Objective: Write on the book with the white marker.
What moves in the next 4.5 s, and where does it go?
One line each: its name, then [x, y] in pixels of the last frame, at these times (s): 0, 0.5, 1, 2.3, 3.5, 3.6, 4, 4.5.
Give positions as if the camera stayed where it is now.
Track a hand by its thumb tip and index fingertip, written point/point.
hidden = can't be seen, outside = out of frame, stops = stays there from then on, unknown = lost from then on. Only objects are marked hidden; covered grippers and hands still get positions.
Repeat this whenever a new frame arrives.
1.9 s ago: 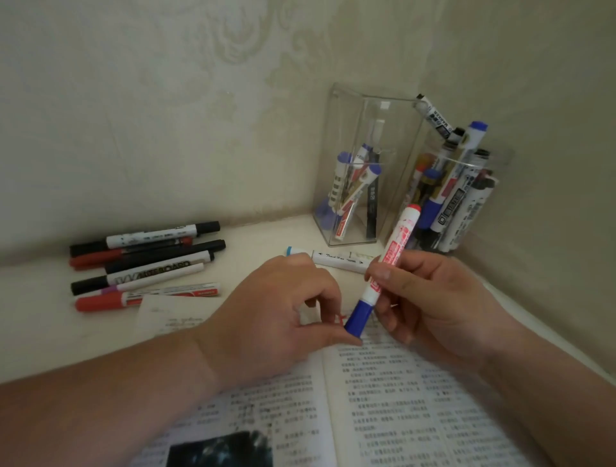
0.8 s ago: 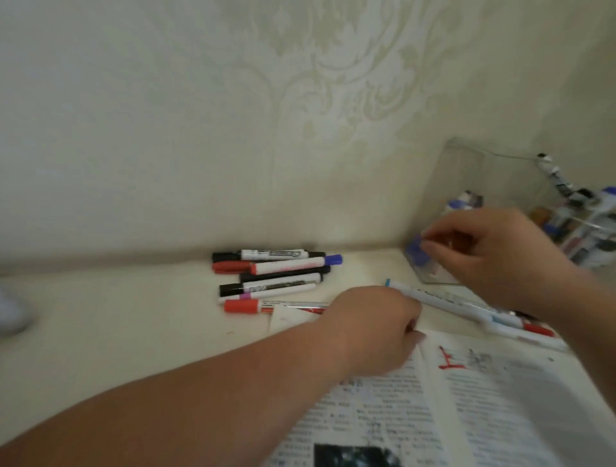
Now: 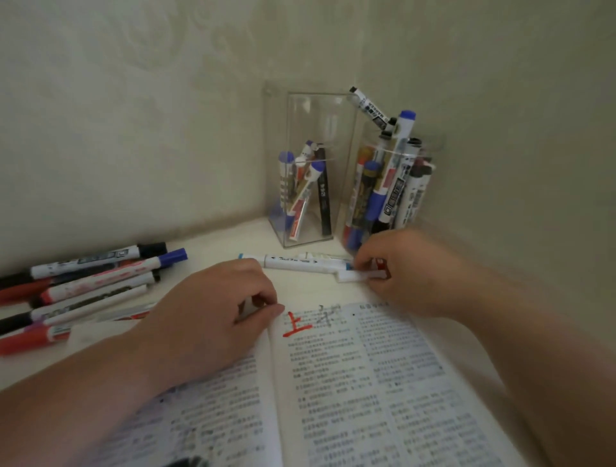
white marker: [366, 275] [367, 242] [342, 326] [345, 273] [340, 277] [341, 277] [348, 263] [370, 251]
left hand: [284, 306]/[276, 312] [288, 296]/[291, 273] [301, 305]/[312, 269] [276, 271]/[267, 305] [275, 277]/[273, 302] [278, 274]/[275, 301] [282, 289]/[278, 306] [291, 307]/[296, 296]
right hand: [367, 271]/[349, 266] [379, 213]/[379, 211] [301, 296]/[295, 308] [303, 317]/[312, 310] [297, 321]/[308, 314] [295, 321]/[307, 314] [308, 307]/[323, 308] [320, 289]/[327, 277]

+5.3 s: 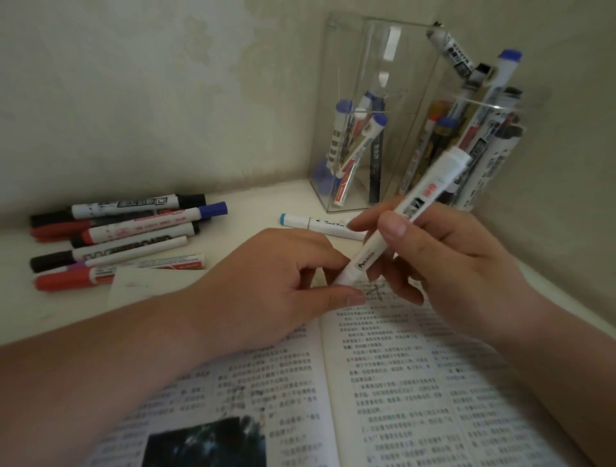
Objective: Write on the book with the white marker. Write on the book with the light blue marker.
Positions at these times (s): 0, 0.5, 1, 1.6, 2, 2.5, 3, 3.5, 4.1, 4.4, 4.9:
white marker: [402, 217] [370, 239] [385, 216] [465, 74] [522, 3] [383, 110] [387, 119] [371, 148] stops
white dual-tip marker with light blue ends: [327, 227] [327, 227] [327, 227] [327, 227] [327, 227] [327, 227] [327, 227] [333, 230] [359, 215] [385, 198] [441, 161]
tall clear plastic box with hinged lid: [366, 116] [366, 116] [366, 116] [366, 116] [379, 107] [377, 106] [377, 105] [379, 118] stops
left hand: [374, 294]/[364, 288] [366, 307]/[350, 292] [370, 272]/[357, 266] [385, 56]/outside outside/[349, 14] outside/[354, 16] outside [381, 34]/outside [327, 215]/[331, 204] [360, 221]/[372, 221] [365, 218]/[369, 186]
right hand: [375, 220]/[355, 238] [342, 266]/[341, 268] [374, 213]/[385, 215] [477, 51]/[472, 70] outside/[518, 10] [471, 43]/[470, 24] [389, 130]/[372, 28] [366, 222]/[351, 217] [368, 213]/[375, 210] [376, 198]/[363, 196] [418, 151]/[423, 172]

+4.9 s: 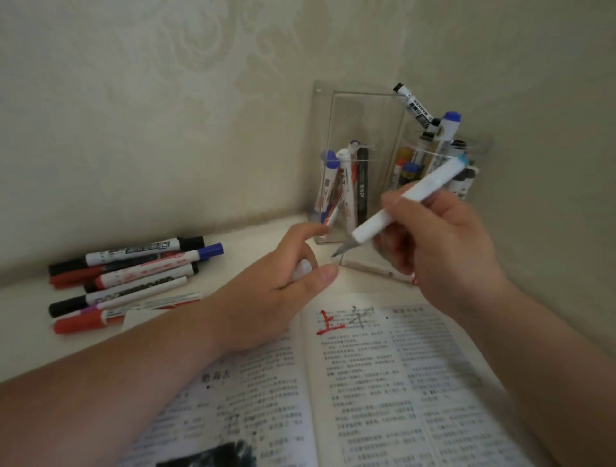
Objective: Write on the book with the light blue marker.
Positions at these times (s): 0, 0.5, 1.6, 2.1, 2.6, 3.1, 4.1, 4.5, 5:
white dual-tip marker with light blue ends: [406, 203] [416, 263] [407, 271] [412, 259] [408, 270] [419, 255] [372, 255] [352, 260] [370, 242]
left hand: [338, 258]/[343, 229] [335, 275]/[343, 240] [342, 297]/[348, 286] [333, 300]/[338, 294] [340, 300]/[338, 292] [347, 289]/[352, 275] [351, 323]/[363, 261] [346, 274]/[346, 227] [333, 235]/[324, 228]
right hand: [381, 199]/[386, 217] [375, 301]/[368, 293] [362, 305]/[369, 308] [368, 293]/[378, 297] [365, 305]/[373, 307] [363, 285]/[373, 286] [343, 288]/[343, 286] [333, 297]/[339, 299] [394, 253]/[391, 238]

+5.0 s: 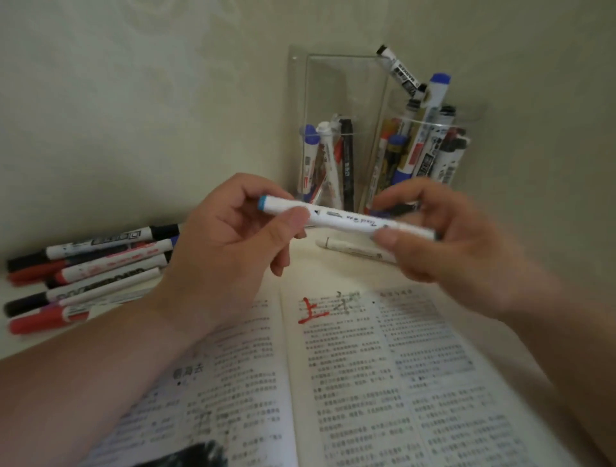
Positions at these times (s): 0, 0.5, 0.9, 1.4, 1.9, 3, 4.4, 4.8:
white dual-tip marker with light blue ends: [348, 221] [367, 231] [421, 193] [410, 235] [405, 238] [409, 238] [358, 246] [323, 214]
left hand: [308, 214]/[298, 207] [348, 260]/[365, 265] [338, 254]/[345, 228] [322, 282]/[336, 255] [338, 288]/[331, 281] [340, 293]/[332, 287] [343, 312]/[330, 303] [260, 216]/[250, 195]
right hand: [376, 232]/[374, 216] [352, 247]/[338, 241] [393, 199]/[398, 210] [355, 269]/[367, 269] [354, 267]/[368, 273] [356, 275]/[376, 277] [330, 259]/[332, 261] [352, 202]/[364, 203]

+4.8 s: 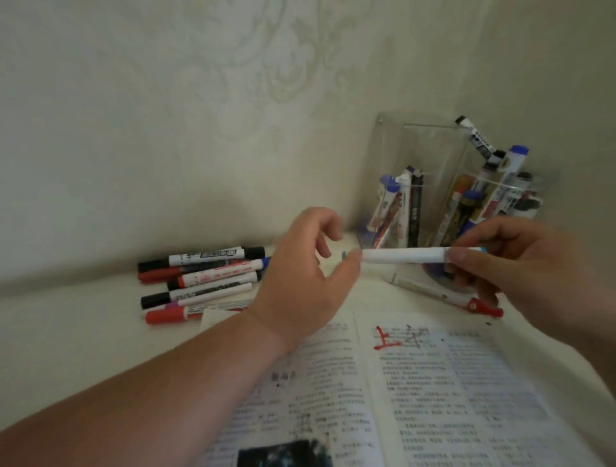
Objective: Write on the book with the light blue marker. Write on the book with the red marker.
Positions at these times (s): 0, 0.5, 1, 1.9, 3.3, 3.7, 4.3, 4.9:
white dual-tip marker with light blue ends: [414, 255] [344, 253] [316, 244] stops
white retractable marker with red top: [445, 296] [445, 296] [444, 283] [463, 256] [544, 274] [499, 289] [477, 291] [474, 298]
left hand: [357, 251]/[349, 232] [340, 245]/[340, 258] [371, 279]/[375, 284] [414, 299]/[423, 267] [415, 316]/[419, 270] [433, 372]/[427, 308] [434, 382]/[434, 294] [435, 385]/[433, 296]
right hand: [460, 252]/[449, 250] [384, 241]/[383, 243] [434, 285]/[414, 270] [439, 243]/[433, 252] [565, 191]/[540, 245] [472, 245]/[442, 294] [419, 305]/[427, 307] [415, 316]/[421, 319]

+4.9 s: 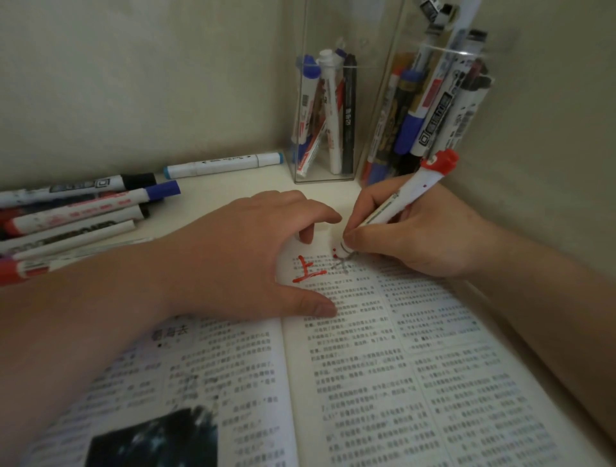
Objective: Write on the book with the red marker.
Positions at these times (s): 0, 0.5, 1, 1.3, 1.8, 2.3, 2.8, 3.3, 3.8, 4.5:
white retractable marker with red top: [399, 200] [394, 204] [399, 197] [399, 203] [402, 195] [404, 197] [400, 201] [407, 193] [409, 189] [404, 198]
right hand: [342, 238]/[347, 241] [341, 245]/[347, 245] [346, 234]/[356, 238] [349, 247]/[356, 249] [349, 234]/[359, 237] [346, 238]/[358, 239] [350, 242]/[358, 244] [351, 231]/[359, 234] [358, 231]/[370, 235] [355, 240]/[364, 244]

